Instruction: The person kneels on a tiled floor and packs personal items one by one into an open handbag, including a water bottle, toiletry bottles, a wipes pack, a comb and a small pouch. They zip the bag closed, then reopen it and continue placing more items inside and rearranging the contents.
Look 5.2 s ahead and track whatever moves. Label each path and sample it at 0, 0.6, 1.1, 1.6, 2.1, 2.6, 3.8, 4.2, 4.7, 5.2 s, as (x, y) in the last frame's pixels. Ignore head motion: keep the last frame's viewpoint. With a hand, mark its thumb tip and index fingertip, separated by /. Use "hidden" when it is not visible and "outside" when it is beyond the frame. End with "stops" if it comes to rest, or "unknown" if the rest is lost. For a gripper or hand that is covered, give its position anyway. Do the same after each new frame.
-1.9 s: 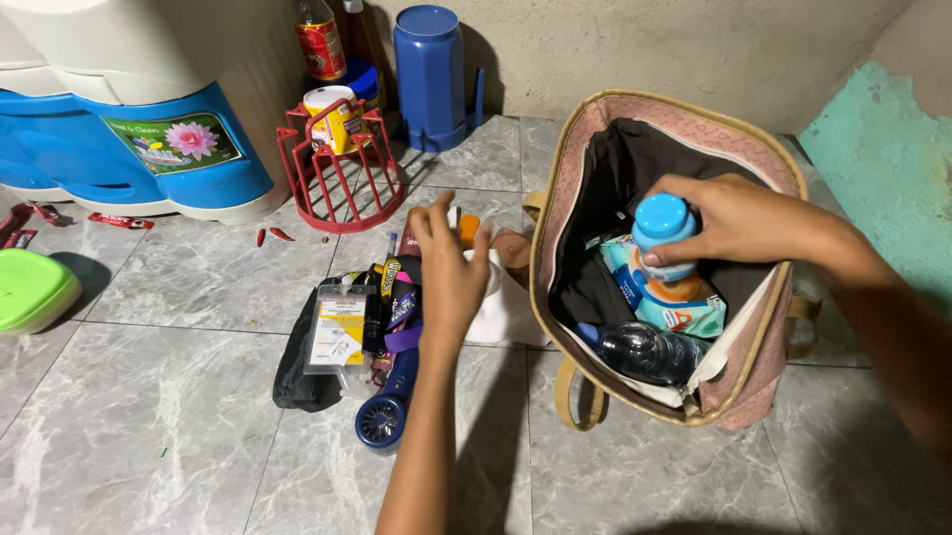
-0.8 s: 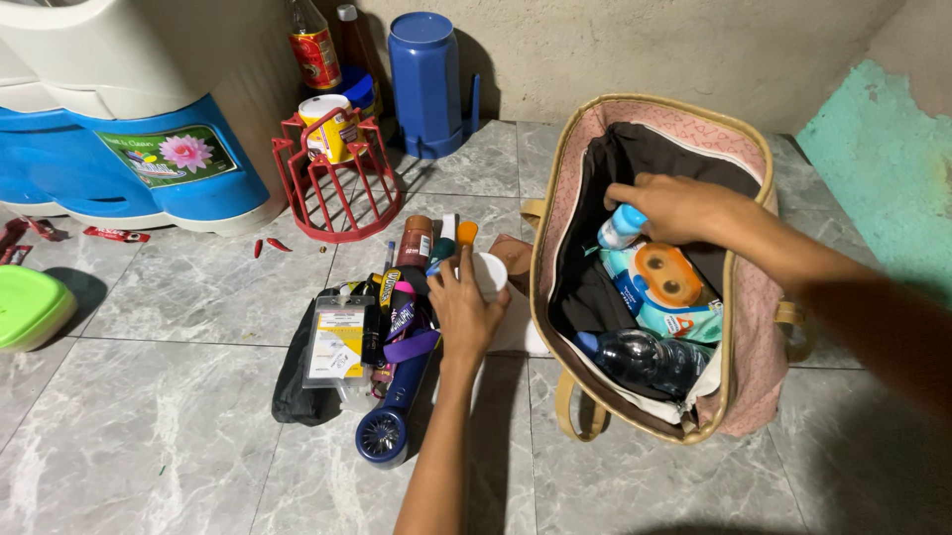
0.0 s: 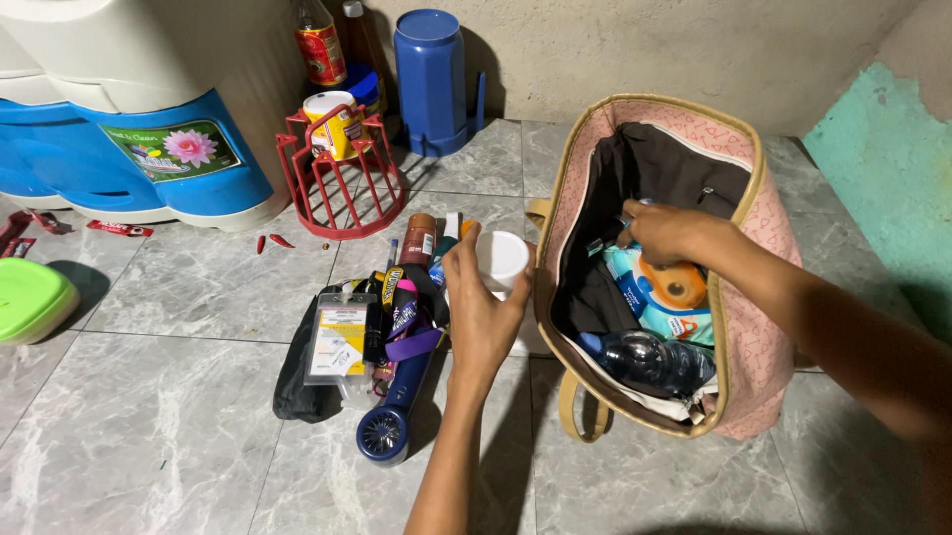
jar with white lid: (503, 259) (553, 254) (625, 232) (662, 233) (656, 218) (665, 249) hidden hidden (621, 244) (621, 244)
dark teal deodorant bottle: (443, 253) (443, 253) (443, 253) (447, 250) (450, 248) (455, 233) (592, 248) (639, 249) (662, 258) (690, 276)
white cloth: (527, 330) (527, 330) (527, 330) (527, 330) (527, 330) (527, 330) (527, 330) (527, 330) (527, 330) (497, 305)
left hand: (528, 272)/(472, 224) (594, 272)/(517, 204) (657, 269)/(600, 177) (460, 225)/(420, 193) (438, 267)/(424, 256) (463, 248)/(427, 229) (599, 266)/(573, 230) (643, 274)/(615, 227) (493, 265)/(468, 247) (486, 312)/(470, 282)
right hand: (653, 254)/(617, 247) (622, 238)/(606, 214) (614, 250)/(589, 215) (653, 200)/(636, 212) (661, 203)/(649, 194) (661, 251)/(640, 229) (652, 194)/(624, 187) (639, 256)/(613, 238) (660, 259)/(658, 255) (702, 280)/(676, 261)

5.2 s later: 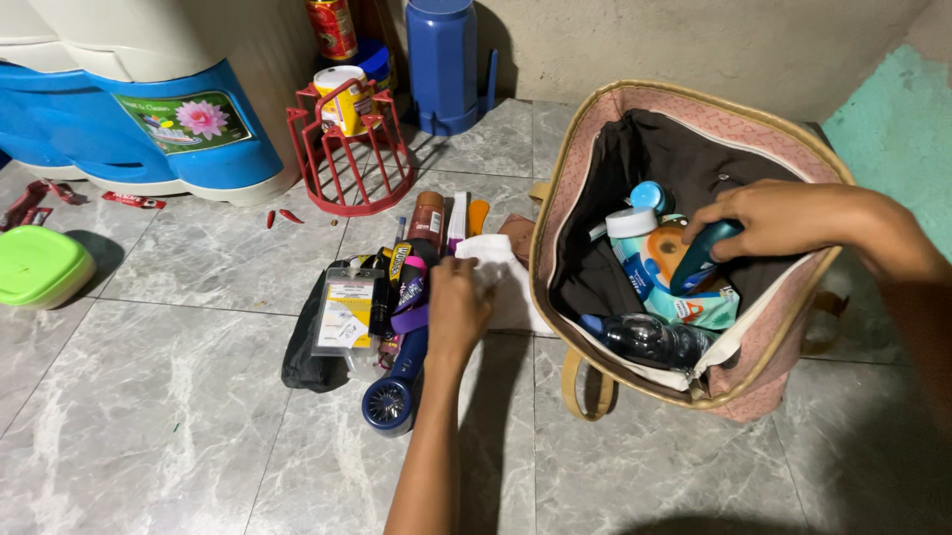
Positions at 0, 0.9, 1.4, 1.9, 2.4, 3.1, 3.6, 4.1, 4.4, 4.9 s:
dark teal deodorant bottle: (701, 257) (733, 287) hidden hidden hidden hidden hidden hidden hidden hidden
white cloth: (503, 282) (512, 251) (481, 199) (537, 149) (607, 208) (663, 230) (671, 285) (680, 285) (675, 240) (685, 275)
rainbow folding fan with white handle: (458, 218) (458, 218) (458, 218) (458, 218) (458, 218) (458, 218) (458, 218) (458, 218) (475, 219) (482, 214)
left hand: (492, 292)/(476, 261) (493, 275)/(485, 236) (459, 225)/(440, 189) (519, 178)/(497, 154) (622, 240)/(615, 233) (479, 252)/(461, 226) (475, 269)/(463, 250) (469, 275)/(458, 241) (474, 288)/(455, 239) (481, 280)/(455, 234)
right hand: (713, 262)/(687, 243) (748, 294)/(711, 290) (681, 271)/(655, 238) (639, 185)/(614, 164) (612, 208)/(590, 205) (697, 222)/(666, 196) (697, 270)/(696, 260) (730, 270)/(700, 268) (695, 254)/(711, 234) (696, 292)/(721, 293)

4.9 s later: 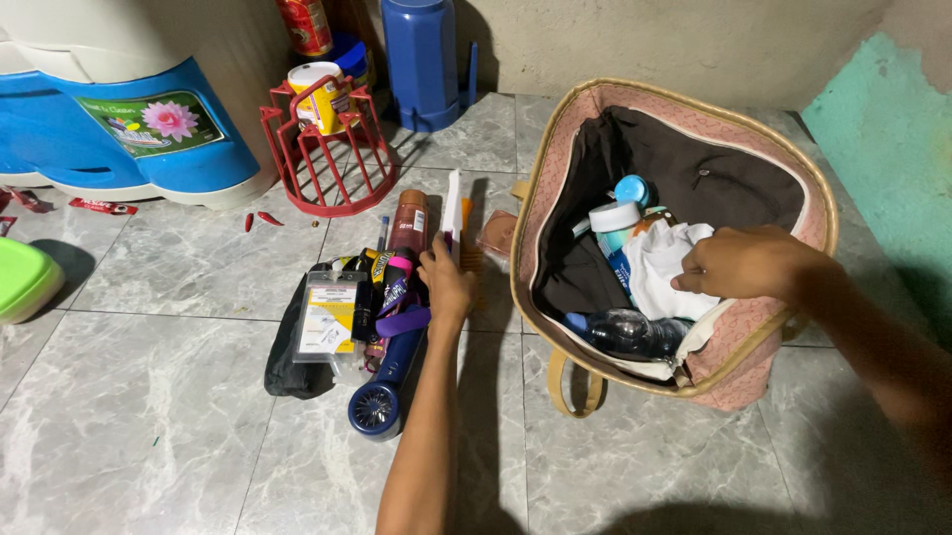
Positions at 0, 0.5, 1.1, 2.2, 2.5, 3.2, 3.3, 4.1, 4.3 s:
white cloth: (666, 269) (661, 272) (660, 273) (670, 247) (673, 238) stops
rainbow folding fan with white handle: (452, 215) (432, 185) (450, 174) (605, 232) (617, 215) (595, 226) (584, 235) (602, 246) (604, 243)
left hand: (465, 279)/(438, 232) (452, 254)/(426, 202) (468, 218)/(443, 189) (611, 223)/(637, 226) (610, 227)/(627, 232) (527, 244)/(530, 265) (526, 243)/(530, 259) (488, 256)/(477, 248) (501, 262)/(485, 235)
right hand: (678, 286)/(703, 286) (676, 284)/(689, 277) (662, 279)/(665, 276) (606, 288)/(613, 212) (648, 270)/(636, 218) (620, 259)/(610, 227) (615, 267)/(605, 241) (635, 311)/(615, 276) (634, 306)/(625, 290)

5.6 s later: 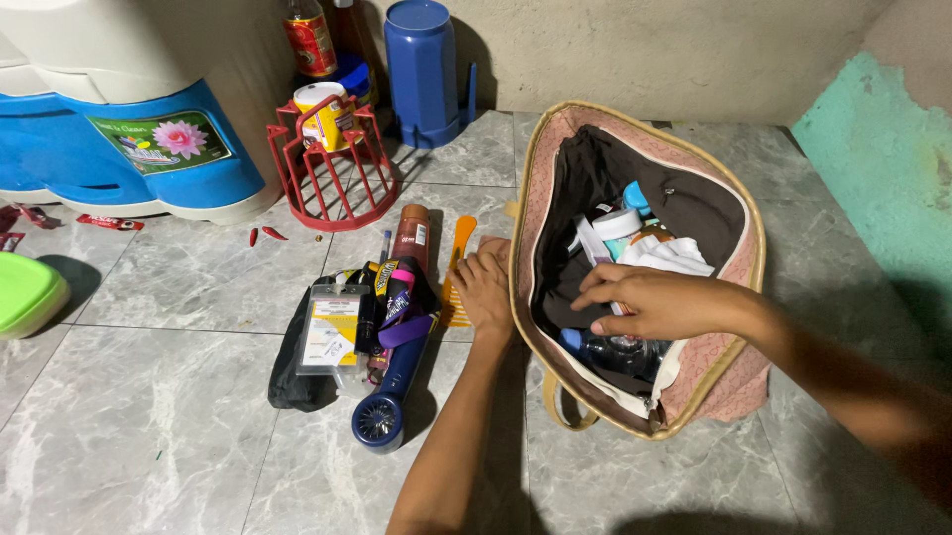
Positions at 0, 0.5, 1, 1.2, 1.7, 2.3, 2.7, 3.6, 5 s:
pinkish-brown compact mirror: (494, 250) (477, 253) (481, 229) (483, 225) (535, 233) (624, 236) (648, 223) hidden (683, 256)
orange comb: (457, 267) (457, 267) (457, 267) (457, 267) (457, 267) (457, 267) (457, 267) (465, 253) (517, 203)
left hand: (498, 266)/(483, 260) (494, 261)/(456, 258) (450, 238)/(480, 248) (454, 235)/(482, 248) (513, 235)/(525, 238) (472, 247)/(473, 248) (491, 277)/(473, 261) (466, 313)/(455, 277) (526, 246)/(521, 212)
right hand: (596, 332)/(572, 309) (591, 327)/(565, 303) (555, 303)/(525, 219) (559, 263)/(533, 184) (566, 231)/(499, 204) (649, 241)/(621, 235) (676, 241)/(635, 225) (695, 258)/(693, 262) (540, 254)/(550, 196)

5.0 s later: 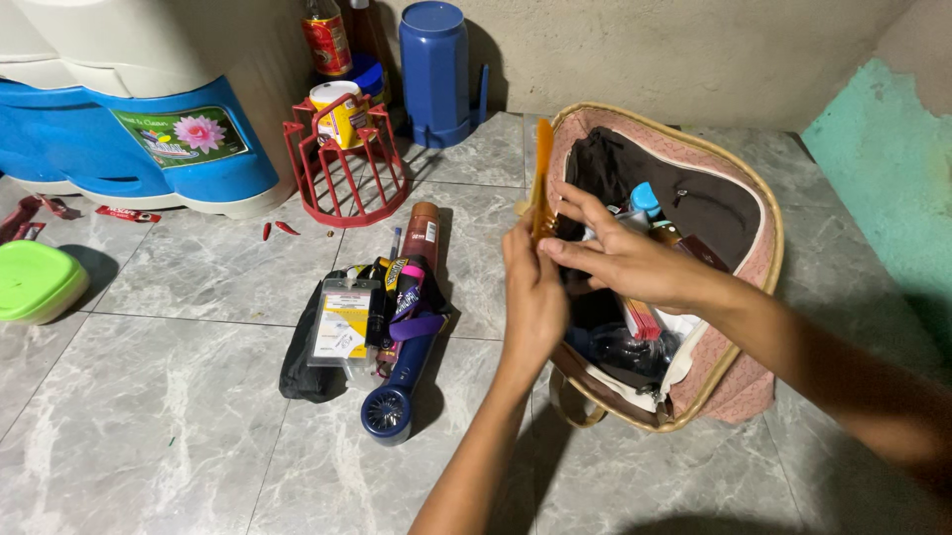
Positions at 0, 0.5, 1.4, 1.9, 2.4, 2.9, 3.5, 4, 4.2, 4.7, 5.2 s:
orange comb: (541, 190) (592, 211) (616, 231) stops
purple lotion tube with bronze cap: (422, 236) (422, 236) (422, 236) (422, 236) (427, 220) (437, 228) (460, 222) (464, 192) (468, 193) (535, 242) (582, 213)
left hand: (541, 240)/(537, 206) (641, 278)/(577, 197) (529, 241)/(484, 211) (470, 247)/(433, 215) (446, 252)/(417, 221) (438, 253)/(415, 243) (463, 258)/(436, 229) (479, 226)/(443, 193) (481, 228)/(447, 191) (526, 272)/(516, 221) (542, 277)/(501, 203)
right hand: (556, 247)/(566, 191) (588, 223)/(577, 178) (648, 275)/(629, 249) (622, 265)/(607, 230) (601, 267)/(584, 225) (593, 274)/(577, 233) (594, 270)/(576, 230) (592, 268)/(576, 227) (589, 266)/(574, 224) (554, 297)/(541, 205) (603, 232)/(594, 197)

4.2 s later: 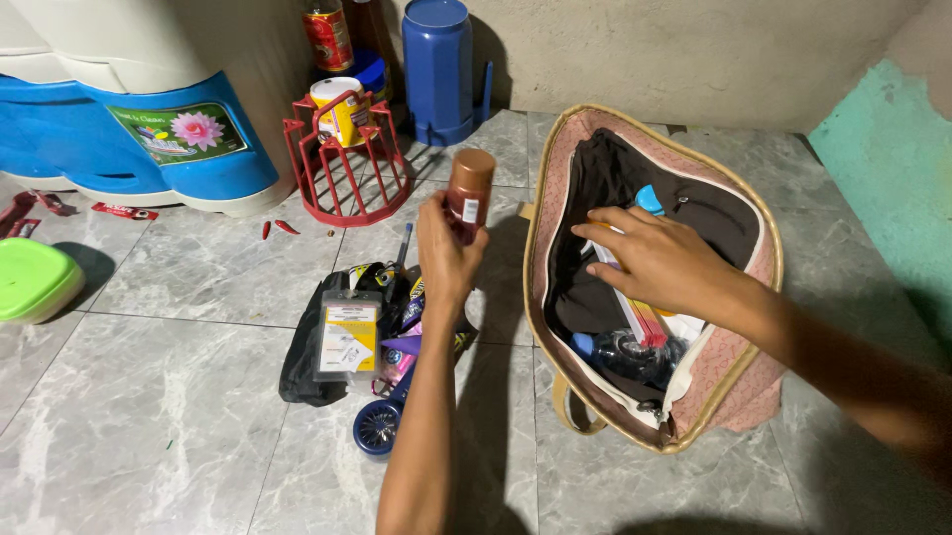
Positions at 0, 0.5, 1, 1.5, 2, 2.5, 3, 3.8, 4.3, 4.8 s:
purple lotion tube with bronze cap: (469, 198) (535, 254) (587, 225) (635, 227) (619, 223) (651, 241) (666, 242) (654, 255) stops
navy handheld electric fan: (384, 416) (384, 416) (384, 416) (384, 416) (384, 416) (384, 416) (384, 416) (392, 421) (400, 419) (485, 358)
left hand: (482, 230)/(447, 193) (528, 277)/(518, 226) (544, 283)/(503, 208) (517, 282)/(477, 226) (508, 282)/(488, 241) (512, 290)/(497, 253) (511, 298)/(497, 263) (448, 343)/(438, 301) (452, 341)/(450, 300) (463, 292)/(408, 206)
right hand: (592, 272)/(576, 229) (556, 305)/(543, 211) (607, 239)/(598, 203) (651, 246)/(643, 212) (661, 255)/(627, 227) (676, 297)/(667, 286) (678, 322)/(680, 306) (613, 343)/(601, 297) (602, 347)/(585, 299) (576, 334)/(557, 291)

